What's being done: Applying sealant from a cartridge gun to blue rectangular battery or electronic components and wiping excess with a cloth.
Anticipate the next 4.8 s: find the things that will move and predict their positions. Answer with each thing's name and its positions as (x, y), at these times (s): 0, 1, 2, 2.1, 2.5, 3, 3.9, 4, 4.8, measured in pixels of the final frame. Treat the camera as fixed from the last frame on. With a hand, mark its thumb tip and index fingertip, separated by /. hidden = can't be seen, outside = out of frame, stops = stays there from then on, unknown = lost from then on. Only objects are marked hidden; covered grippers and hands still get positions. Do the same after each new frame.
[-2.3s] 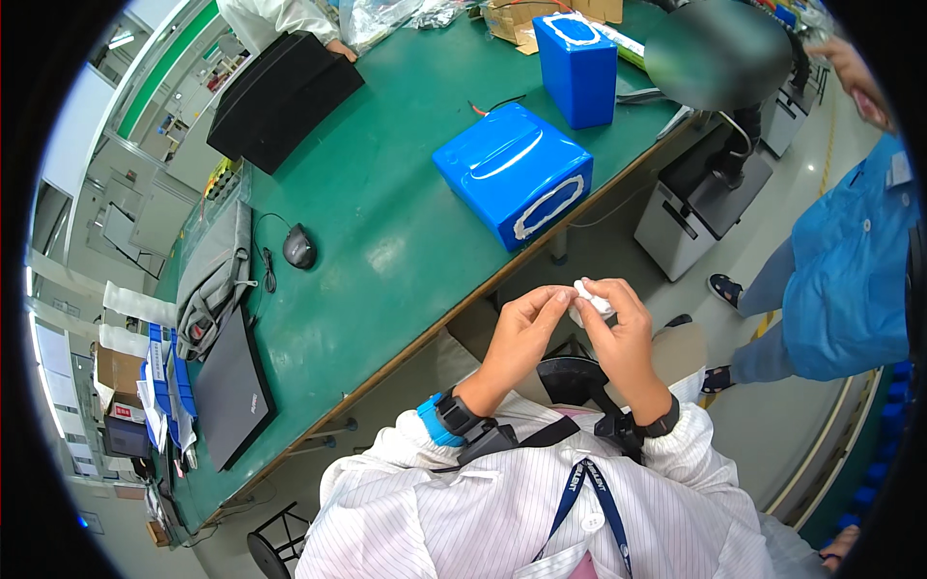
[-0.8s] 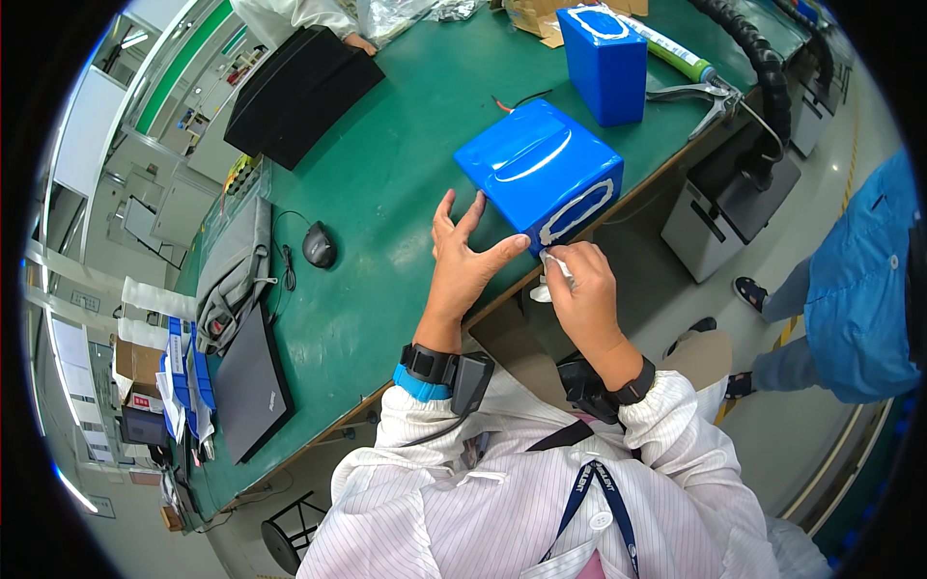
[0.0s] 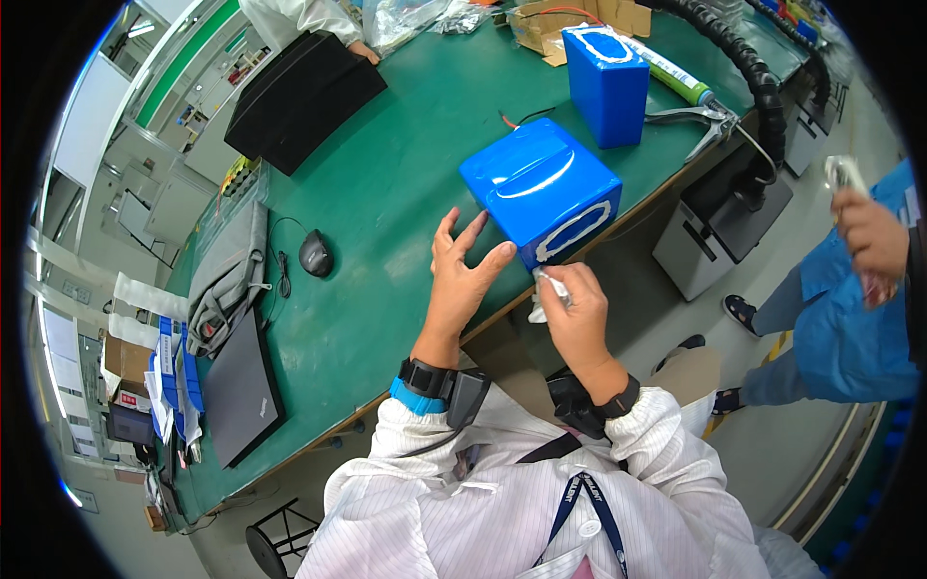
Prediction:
white wiping cloth: (546, 295) (599, 361) (650, 340) (635, 351) (615, 341) (635, 321) (604, 325) (605, 326) (602, 343)
left hand: (512, 247)/(485, 216) (550, 316)/(570, 298) (568, 299)/(598, 302) (569, 299)/(600, 302) (567, 307)/(605, 316) (610, 349)/(605, 330) (591, 333)/(595, 336) (592, 333)/(597, 337) (585, 334)/(583, 315)
right hand: (545, 283)/(545, 273) (608, 329)/(604, 321) (663, 313)/(657, 304) (637, 327)/(634, 317) (620, 322)/(622, 318) (652, 300)/(645, 297) (636, 327)/(644, 328) (619, 333)/(630, 333) (612, 336)/(615, 332)

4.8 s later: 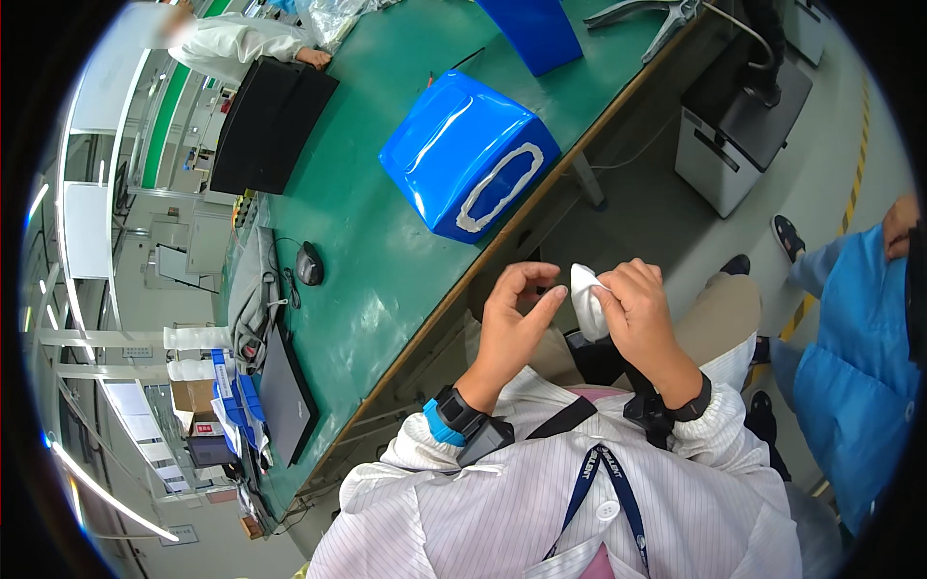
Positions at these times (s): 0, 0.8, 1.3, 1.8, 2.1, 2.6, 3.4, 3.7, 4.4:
white wiping cloth: (587, 303) (597, 334) (583, 320) (579, 331) (572, 362) (568, 365) (572, 342) (581, 322) hidden
left hand: (563, 296)/(560, 273) (588, 310)/(589, 314) (570, 309)/(570, 311) (566, 312)/(575, 284) (560, 334)/(575, 310) (554, 341)/(562, 317) (541, 333)/(539, 326) (554, 310)/(558, 301) (567, 302)/(561, 305)
right hand: (597, 293)/(601, 287) (613, 306)/(606, 321) (583, 293)/(572, 305) (583, 311)/(571, 302) (571, 338)/(560, 326) (572, 340)/(562, 331) (588, 325)/(574, 317) (592, 312)/(578, 304) (618, 292)/(600, 286)

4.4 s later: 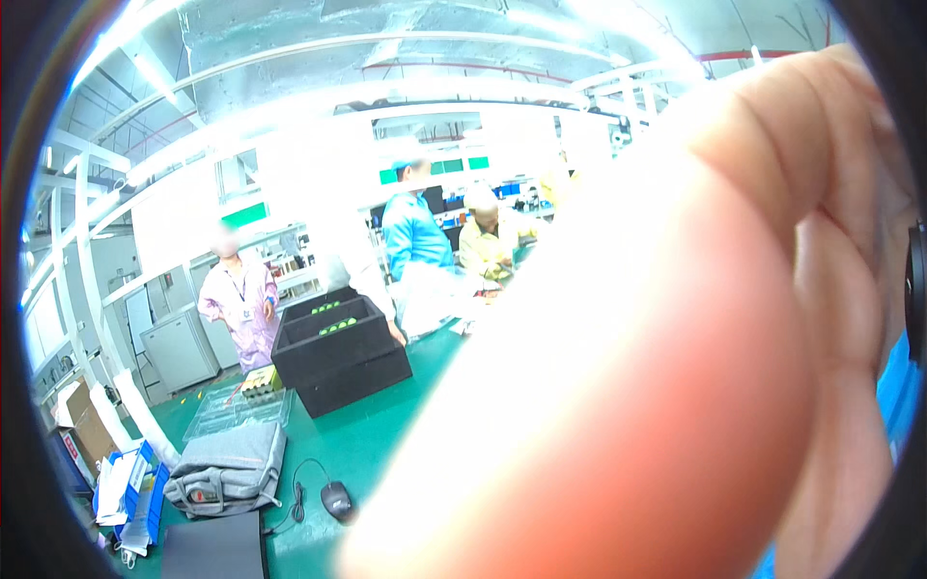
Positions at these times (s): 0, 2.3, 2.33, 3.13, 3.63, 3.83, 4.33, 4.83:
white wiping cloth: hidden outside outside outside outside outside (508, 572) (407, 408)
left hand: outside outside outside outside outside outside (461, 552)/(471, 545) (367, 374)/(374, 366)
right hand: outside outside outside outside outside outside outside (686, 560)/(676, 567)

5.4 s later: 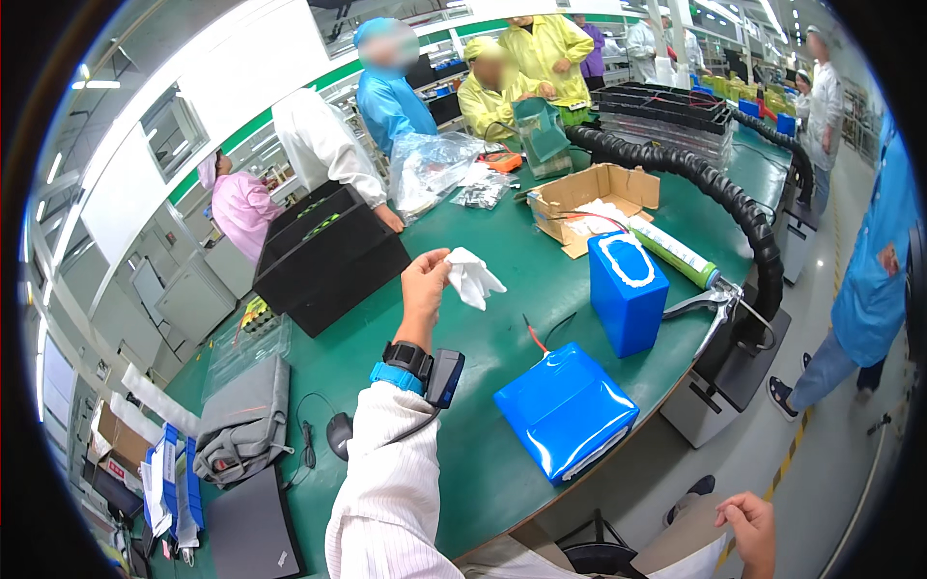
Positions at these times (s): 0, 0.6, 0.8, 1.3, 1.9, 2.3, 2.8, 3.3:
white wiping cloth: (472, 278) (474, 312) stops
left hand: (448, 260)/(446, 251) (431, 321)/(416, 307) (444, 344)/(444, 332) (479, 387)/(484, 380) (418, 343)/(440, 337) (460, 334)/(465, 324) (435, 340)/(446, 321) (416, 429)/(426, 433)
right hand: (731, 509)/(722, 512) (714, 483)/(703, 487) (707, 485)/(697, 488) (632, 383)/(620, 376) (673, 382)/(661, 391) (713, 424)/(704, 427) (666, 395)/(654, 405) (645, 396)/(629, 406)

